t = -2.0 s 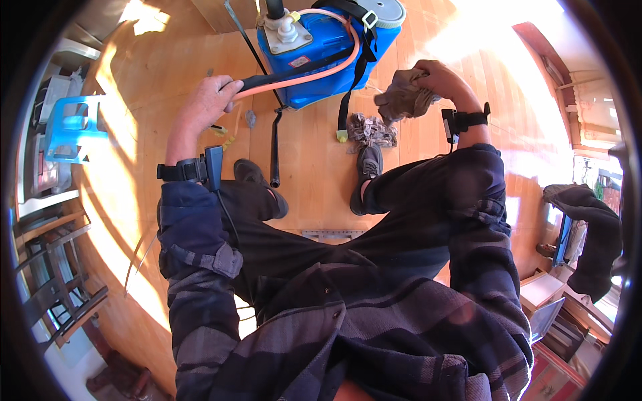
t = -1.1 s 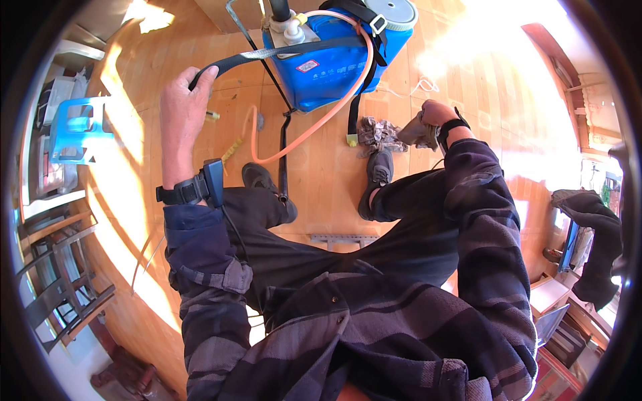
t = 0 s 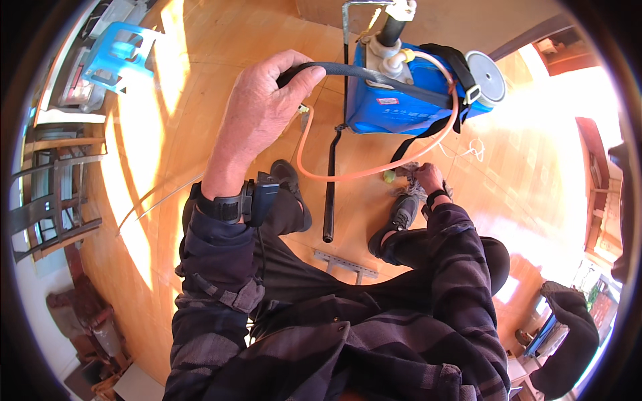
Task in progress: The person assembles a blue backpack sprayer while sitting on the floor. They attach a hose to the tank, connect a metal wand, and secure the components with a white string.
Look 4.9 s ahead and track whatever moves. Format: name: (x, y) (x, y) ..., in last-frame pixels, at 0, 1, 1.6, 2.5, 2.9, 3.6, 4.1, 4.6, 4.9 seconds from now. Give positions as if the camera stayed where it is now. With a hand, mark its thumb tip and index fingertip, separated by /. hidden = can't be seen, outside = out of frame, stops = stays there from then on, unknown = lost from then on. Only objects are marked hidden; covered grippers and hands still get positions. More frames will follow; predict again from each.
brownish-grey rag: (411, 172) (471, 103) (383, 108) (402, 60) (377, 89) (362, 58) (327, 38) (345, 40) (350, 55)
orange hose: (411, 158) (429, 146) (406, 157) (404, 159) (405, 162) (390, 170) (395, 173) (401, 166) (403, 166)
black shoulder strap: (366, 73) (402, 126) (368, 134) (375, 131) (374, 131) (363, 130) (350, 130) (349, 132) (343, 134)
left hand: (321, 70)/(313, 77) (384, 166)/(377, 153) (363, 175)/(354, 177) (357, 177)/(354, 176) (359, 179)/(356, 178) (365, 181)/(362, 179) (375, 187)/(369, 184) (375, 185)/(373, 179) (373, 188)/(364, 179)
right hand: (414, 174)/(420, 172) (492, 98)/(490, 98) (389, 98)/(395, 84) (426, 49)/(429, 41) (385, 84)/(385, 65) (376, 50)/(376, 35) (341, 52)/(330, 42) (363, 35)/(344, 19) (372, 34)/(344, 16)

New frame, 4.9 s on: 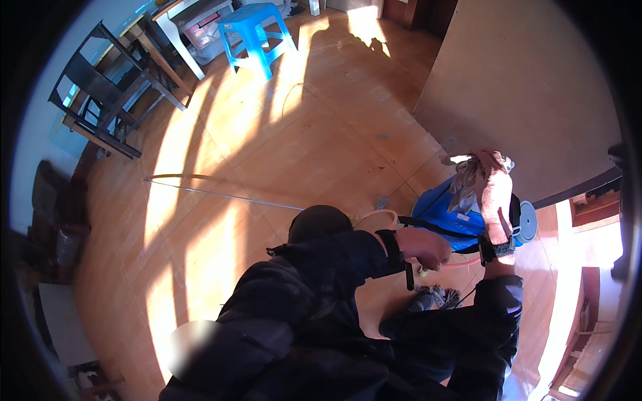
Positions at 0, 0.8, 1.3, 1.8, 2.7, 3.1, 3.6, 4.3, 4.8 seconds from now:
brownish-grey rag: (465, 178) (498, 176) (514, 207) (532, 207) (508, 247) (505, 211) (532, 220) (445, 216) (483, 234)
orange hose: (463, 263) (479, 254) (469, 258) (459, 255) (465, 241) (461, 239) (466, 241) (493, 239) (459, 234)
black shoulder strap: (431, 227) (438, 229) (460, 236) (481, 246) (473, 241) (466, 241) (469, 233) (493, 230) (463, 241)
left hand: (435, 271)/(429, 263) (431, 264)/(427, 261) (429, 263)/(424, 262) (426, 255)/(420, 254) (426, 234)/(416, 231) (424, 230)/(414, 223) (424, 232)/(413, 227) (431, 220)/(425, 211) (427, 227)/(415, 222)
right hand: (483, 172)/(476, 153) (534, 180)/(533, 167) (513, 215)/(520, 207) (537, 220)/(539, 220) (521, 242)/(516, 244) (497, 224)/(503, 219) (536, 230)/(539, 228) (438, 238)/(447, 223) (487, 237)/(495, 230)

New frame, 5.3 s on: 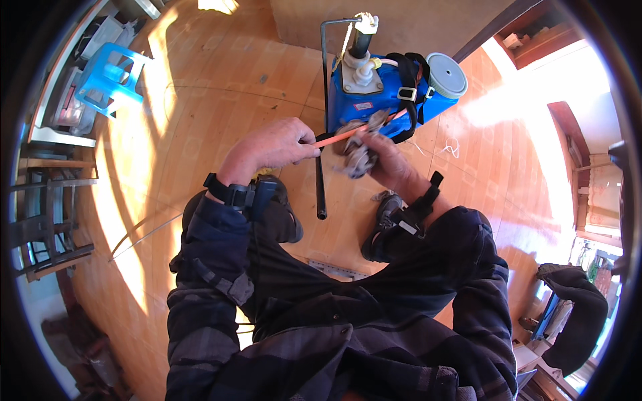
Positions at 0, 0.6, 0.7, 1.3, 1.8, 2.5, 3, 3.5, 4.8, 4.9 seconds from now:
brownish-grey rag: (360, 152) (381, 148) (404, 150) (356, 160) (332, 167) (343, 154) (416, 122) (418, 107) (427, 115) (407, 133)
orange hose: (343, 135) (358, 124) (356, 125) (361, 131) (355, 127) (363, 128) (380, 114) (393, 105) (384, 106) (372, 131)
black shoulder strap: (401, 136) (341, 140) (348, 147) (443, 95) stops
left hand: (318, 151)/(306, 156) (309, 136)/(295, 137) (305, 138)/(292, 138) (310, 137)/(302, 135) (315, 131)/(304, 133) (325, 129)/(314, 127) (344, 141)/(337, 140) (359, 135)/(351, 138) (308, 116)/(301, 122) (312, 127)/(304, 129)
right hand: (359, 138)/(345, 140) (389, 147)/(390, 135) (400, 152)/(404, 147) (368, 168)/(363, 153) (323, 165)/(319, 161) (348, 142)/(338, 138) (433, 100)/(416, 91) (436, 94)/(422, 89) (422, 125)/(429, 111) (404, 133)/(405, 118)

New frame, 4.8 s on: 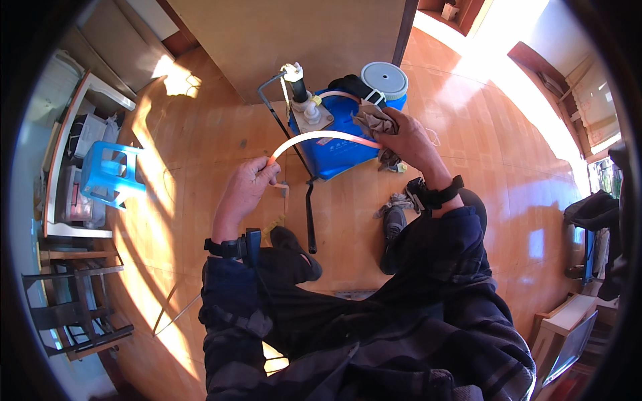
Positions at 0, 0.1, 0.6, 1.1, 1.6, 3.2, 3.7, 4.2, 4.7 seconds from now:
brownish-grey rag: (377, 125) (365, 149) (384, 139) (315, 196) (366, 98) (362, 119) (375, 122) (376, 123) (354, 130)
orange hose: (336, 134) (335, 160) (326, 166) (361, 105) (442, 64) (434, 115) (439, 121) (439, 120) (431, 128)
metal spray wand with yellow handle: (189, 305) (189, 305) (190, 289) (201, 283) (205, 269) (239, 217) (244, 211) stops
left hand: (278, 168)/(275, 175) (284, 175)/(280, 179) (269, 169)/(263, 169) (308, 140)/(312, 129) (286, 174)/(271, 160) (302, 156)/(287, 151) (309, 160)/(290, 146) (310, 160)/(293, 147) (311, 149)/(304, 136)
right hand: (376, 136)/(379, 120) (360, 151)/(359, 137) (381, 150)/(386, 141) (302, 179)/(300, 159) (394, 65)/(371, 64) (365, 103)/(357, 81) (389, 80)/(364, 87) (388, 78)/(361, 86) (362, 89)/(350, 91)

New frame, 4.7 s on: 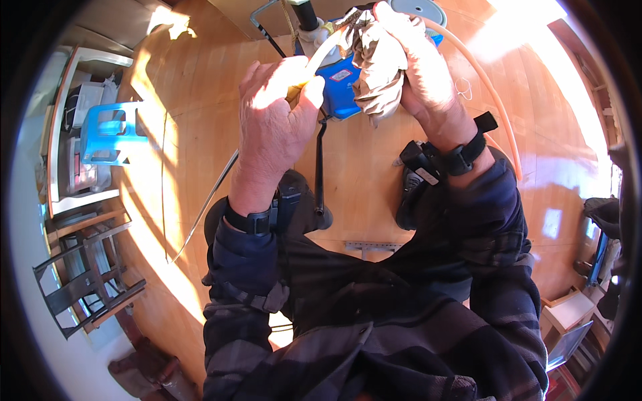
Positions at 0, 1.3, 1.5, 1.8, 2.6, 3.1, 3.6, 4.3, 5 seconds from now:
brownish-grey rag: (376, 62) (371, 75) (366, 76) (367, 77) (356, 65) (389, 46) (405, 43) (376, 68) (360, 68)
orange hose: (481, 75) (486, 94) (483, 93) (483, 92) (488, 56) (489, 52) (503, 54) (530, 65) (510, 74)
metal spray wand with yellow handle: (233, 160) (286, 111) (285, 111) (285, 111) (314, 76) (317, 80) (310, 100) (330, 85) (325, 84)
left hand: (317, 84)/(307, 69) (296, 100)/(300, 94) (292, 105)/(301, 92) (294, 104)/(303, 94) (311, 85)/(303, 76) (322, 89)/(314, 76) (324, 106)/(301, 83) (321, 93)/(315, 112) (322, 92)/(308, 103)
right hand: (388, 11)/(370, 12) (380, 36)/(354, 37) (375, 36)/(350, 34) (374, 37)/(346, 33) (352, 61)/(340, 45) (388, 23)/(371, 22) (403, 17)/(396, 12) (373, 45)/(366, 39) (361, 76)/(354, 43)

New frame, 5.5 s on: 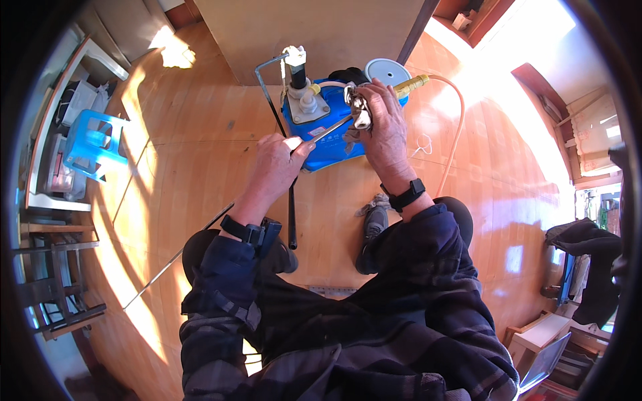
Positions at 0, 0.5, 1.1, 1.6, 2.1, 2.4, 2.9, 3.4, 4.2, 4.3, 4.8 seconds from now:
brownish-grey rag: (358, 112) (425, 92) (346, 136) (425, 111) (325, 153) (410, 124) (335, 153) (339, 137) (365, 164) (361, 166) (333, 145)
orange hose: (458, 130) (390, 166) (473, 144) (509, 151) (449, 175) (471, 150) (362, 103) (364, 102) (368, 210) stops
metal spray wand with yellow handle: (316, 138) (304, 139) (320, 147) (309, 140) (316, 143) (297, 139) (300, 142) (265, 113) (230, 124) (225, 121) (256, 103)
left hand: (307, 147)/(295, 153) (300, 145)/(288, 152) (318, 155)/(305, 157) (281, 154)/(275, 157) (309, 149)/(301, 148) (281, 146)/(273, 145) (294, 144)/(286, 141) (288, 133)/(278, 133) (220, 114)/(236, 131) (223, 113)/(240, 131) (268, 111)/(282, 133)
right hand: (354, 120)/(353, 96) (420, 94)/(421, 83) (362, 106)/(349, 107) (458, 86)/(439, 88) (337, 118)/(333, 121) (425, 98)/(415, 102) (314, 154)/(319, 148) (335, 146)/(340, 136) (361, 176)/(360, 169) (361, 179)/(358, 172) (328, 156)/(325, 142)

